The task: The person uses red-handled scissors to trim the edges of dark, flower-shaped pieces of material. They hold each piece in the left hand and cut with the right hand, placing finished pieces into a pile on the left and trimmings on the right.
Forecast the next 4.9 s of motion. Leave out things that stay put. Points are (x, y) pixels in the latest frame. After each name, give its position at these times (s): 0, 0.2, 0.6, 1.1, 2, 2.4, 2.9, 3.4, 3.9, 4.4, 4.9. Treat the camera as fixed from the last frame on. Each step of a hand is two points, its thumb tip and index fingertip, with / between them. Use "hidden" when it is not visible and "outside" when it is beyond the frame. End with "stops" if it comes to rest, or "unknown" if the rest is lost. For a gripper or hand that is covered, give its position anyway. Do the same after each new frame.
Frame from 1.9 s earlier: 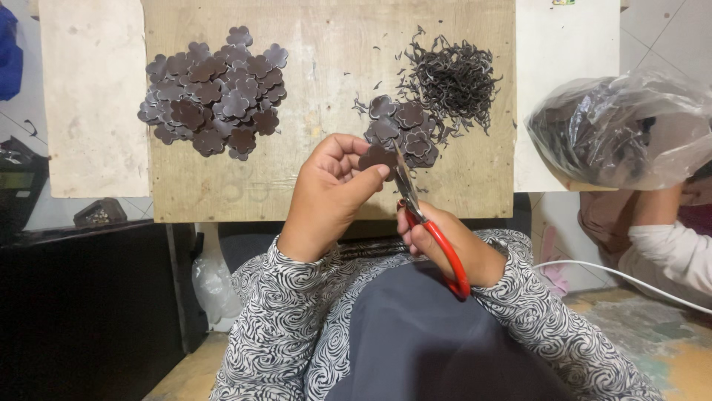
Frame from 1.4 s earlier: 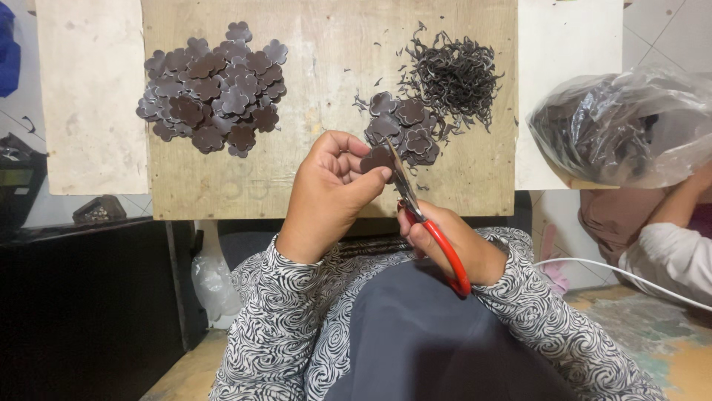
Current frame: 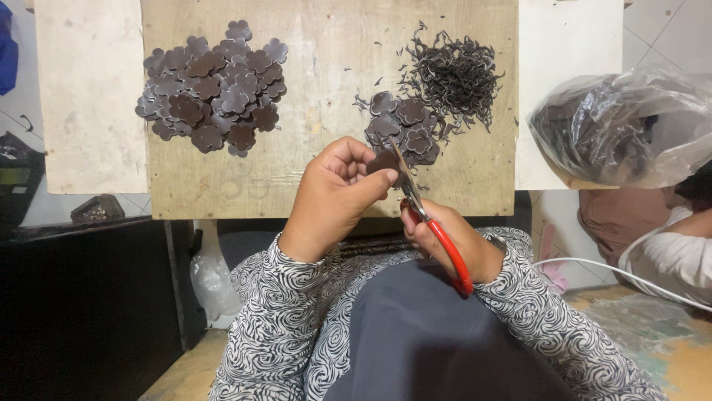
red-handled scissors: (417, 207) (412, 201) (360, 218) (345, 209) (323, 206) (322, 206) (310, 205) (288, 209) (279, 215) stops
dark brown flower-shaped piece: (384, 165) (386, 161) (337, 189) (326, 184) (297, 183) (284, 180) (269, 173) (250, 173) (243, 180) (239, 183) (233, 181)
left hand: (387, 172)/(377, 165) (375, 172)/(370, 172) (339, 196)/(334, 199) (323, 189)/(324, 189) (296, 180)/(298, 179) (285, 177)/(287, 176) (273, 176)/(278, 173) (254, 181)/(256, 171) (246, 189)/(239, 173) (243, 191)/(232, 176) (235, 188)/(223, 173)
right hand: (415, 226)/(410, 234) (403, 228)/(387, 230) (362, 235)/(344, 231) (340, 224)/(342, 235) (318, 226)/(325, 235) (314, 219)/(323, 231) (305, 222)/(312, 231) (281, 226)/(291, 231) (268, 235)/(280, 234) (265, 230)/(279, 238) (267, 227)/(281, 235)

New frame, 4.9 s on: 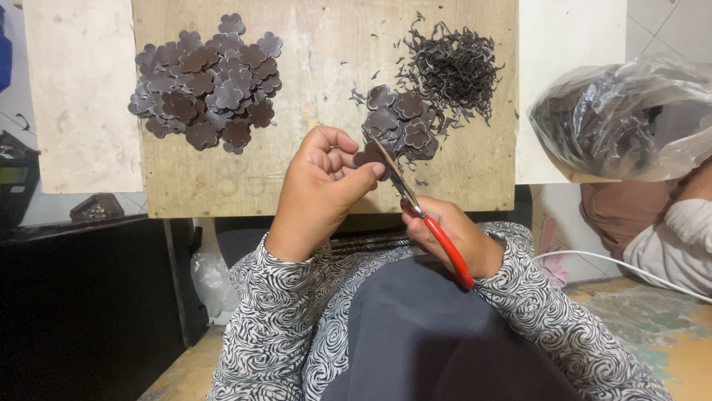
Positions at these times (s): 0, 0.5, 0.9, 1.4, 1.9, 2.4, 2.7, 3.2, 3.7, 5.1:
red-handled scissors: (414, 204) (408, 202) (405, 196) (402, 194) (408, 170) (406, 164) (391, 165) (392, 171) (398, 174) (405, 174)
dark brown flower-shaped piece: (370, 159) (370, 159) (366, 153) (374, 158) (381, 129) (377, 127) (358, 128) (354, 131) (351, 124) (365, 122)
left hand: (374, 168)/(355, 148) (373, 168)/(354, 150) (370, 162)/(353, 145) (374, 162)/(370, 155) (377, 136)/(376, 136) (377, 132)/(372, 134) (358, 128)/(361, 127) (351, 135)/(352, 131) (356, 132)/(353, 125) (370, 130)/(371, 131)
right hand: (410, 220)/(411, 231) (405, 223)/(404, 229) (400, 213)/(399, 224) (403, 210)/(389, 219) (412, 186)/(393, 204) (405, 178)/(398, 202) (397, 180)/(387, 201) (393, 188)/(382, 202) (399, 193)/(387, 204) (401, 194)/(394, 206)

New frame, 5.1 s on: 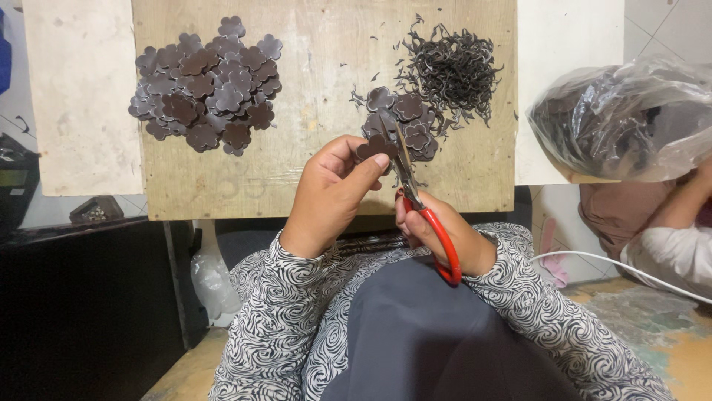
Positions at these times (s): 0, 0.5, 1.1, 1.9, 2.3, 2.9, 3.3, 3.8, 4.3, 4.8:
red-handled scissors: (412, 196) (412, 195) (412, 197) (412, 196) (412, 196) (412, 197) (412, 197) (412, 195) (413, 198) (429, 192)
dark brown flower-shaped piece: (376, 150) (375, 149) (376, 152) (377, 152) (378, 154) (379, 156) (379, 156) (379, 154) (379, 157) (392, 143)
left hand: (381, 159)/(381, 158) (381, 159)/(382, 157) (382, 161)/(383, 160) (385, 162)/(386, 158) (387, 162)/(387, 159) (388, 163)/(387, 162) (388, 163)/(387, 162) (388, 162)/(387, 162) (389, 164)/(388, 163) (398, 155)/(398, 154)
right hand: (409, 216)/(401, 224) (404, 216)/(399, 221) (401, 218)/(399, 223) (397, 222)/(399, 222) (395, 223)/(401, 222) (393, 227)/(402, 223) (393, 226)/(402, 224) (393, 225)/(402, 222) (392, 225)/(401, 222) (406, 222)/(415, 219)

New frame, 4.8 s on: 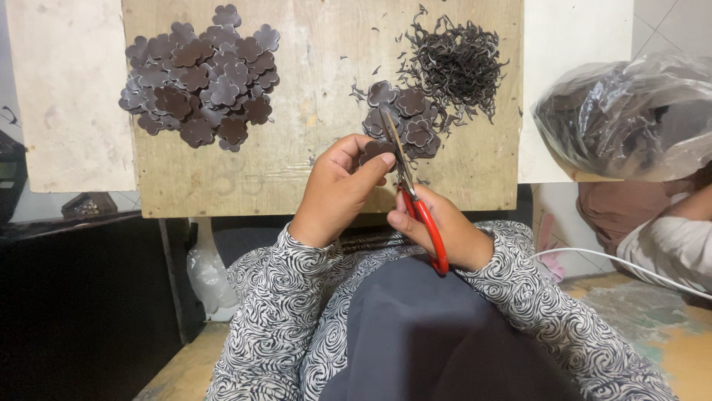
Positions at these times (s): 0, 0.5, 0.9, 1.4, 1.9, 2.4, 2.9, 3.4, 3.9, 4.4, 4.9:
red-handled scissors: (412, 193) (419, 196) (435, 191) (428, 195) (429, 190) (428, 189) (431, 189) (437, 188) (441, 194) (440, 191) (443, 187)
dark brown flower-shaped piece: (378, 150) (380, 150) (394, 145) (399, 145) (402, 147) (402, 146) (400, 146) (395, 141) (406, 138) (412, 136) (411, 133)
left hand: (383, 161)/(384, 160) (391, 158)/(391, 155) (390, 146)/(400, 141) (400, 150)/(400, 149) (402, 150)/(401, 155) (404, 148)/(403, 156) (402, 149)/(401, 156) (402, 148)/(398, 146) (409, 148)/(410, 141) (416, 145)/(413, 140) (414, 145)/(413, 139)
right hand: (391, 219)/(400, 216) (399, 224)/(407, 223) (433, 218)/(414, 217) (433, 227)/(405, 212) (441, 215)/(400, 204) (437, 210)/(405, 217) (443, 212)/(423, 227) (444, 212)/(435, 226) (451, 220)/(417, 217) (444, 211)/(423, 220) (447, 207)/(431, 222)

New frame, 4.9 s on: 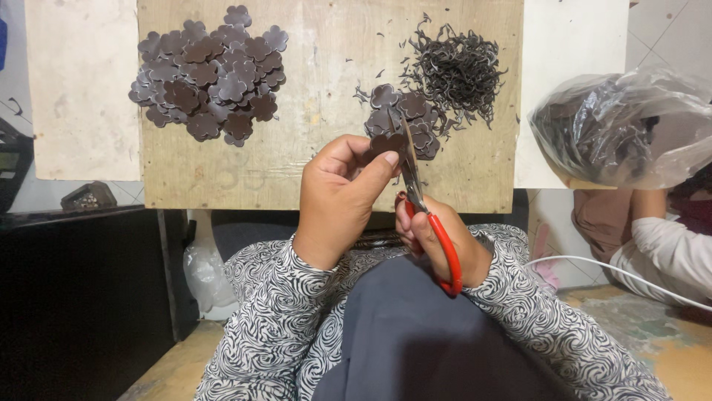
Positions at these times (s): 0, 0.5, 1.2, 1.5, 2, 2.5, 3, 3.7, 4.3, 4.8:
dark brown flower-shaped piece: (387, 148) (379, 146) (384, 149) (384, 148) (382, 151) (392, 159) (393, 163) (401, 172) (409, 172) (400, 169)
left hand: (389, 159)/(389, 154) (384, 158)/(375, 141) (384, 163)/(370, 138) (385, 162)/(369, 139) (382, 159)/(372, 148) (394, 167)/(387, 164) (396, 169)/(393, 168) (401, 176)/(399, 181) (410, 173)/(406, 180) (403, 169)/(401, 170)
right hand: (418, 217)/(406, 231) (419, 222)/(414, 235) (416, 233)/(406, 234) (416, 228)/(406, 234) (414, 223)/(407, 235) (422, 228)/(403, 234) (427, 225)/(405, 235) (433, 232)/(401, 236) (427, 219)/(413, 231) (424, 219)/(416, 231)

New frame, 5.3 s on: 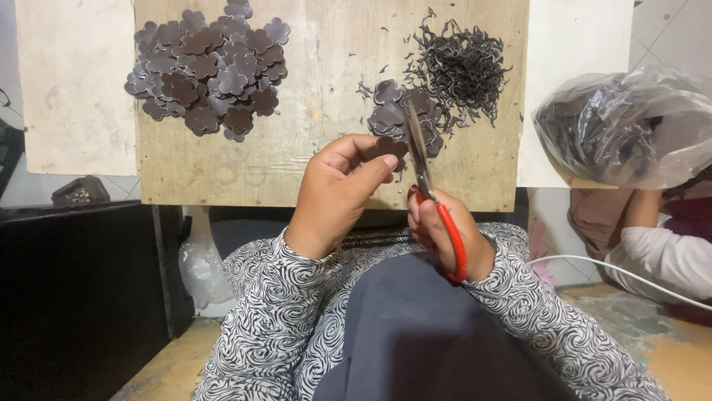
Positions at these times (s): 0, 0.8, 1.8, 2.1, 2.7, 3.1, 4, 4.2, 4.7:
red-handled scissors: (426, 189) (463, 171) (473, 157) (471, 164) (463, 156) (455, 156) (458, 120) (457, 136) (438, 181)
dark brown flower-shaped piece: (387, 153) (227, 91) hidden hidden hidden hidden hidden hidden hidden
left hand: (389, 159)/(394, 151) (241, 90)/(215, 79) (397, 131)/(374, 93) (410, 125)/(397, 95) (403, 125)/(398, 95) (406, 128)/(391, 99) (410, 128)/(395, 102) (409, 146)/(394, 119) (400, 181)/(393, 146)
right hand: (428, 202)/(418, 221) (469, 168)/(449, 197) (466, 159)/(453, 175) (464, 166)/(451, 181) (449, 162)/(444, 178) (438, 161)/(437, 176) (448, 139)/(469, 120) (447, 156)/(469, 134) (430, 201)/(453, 176)

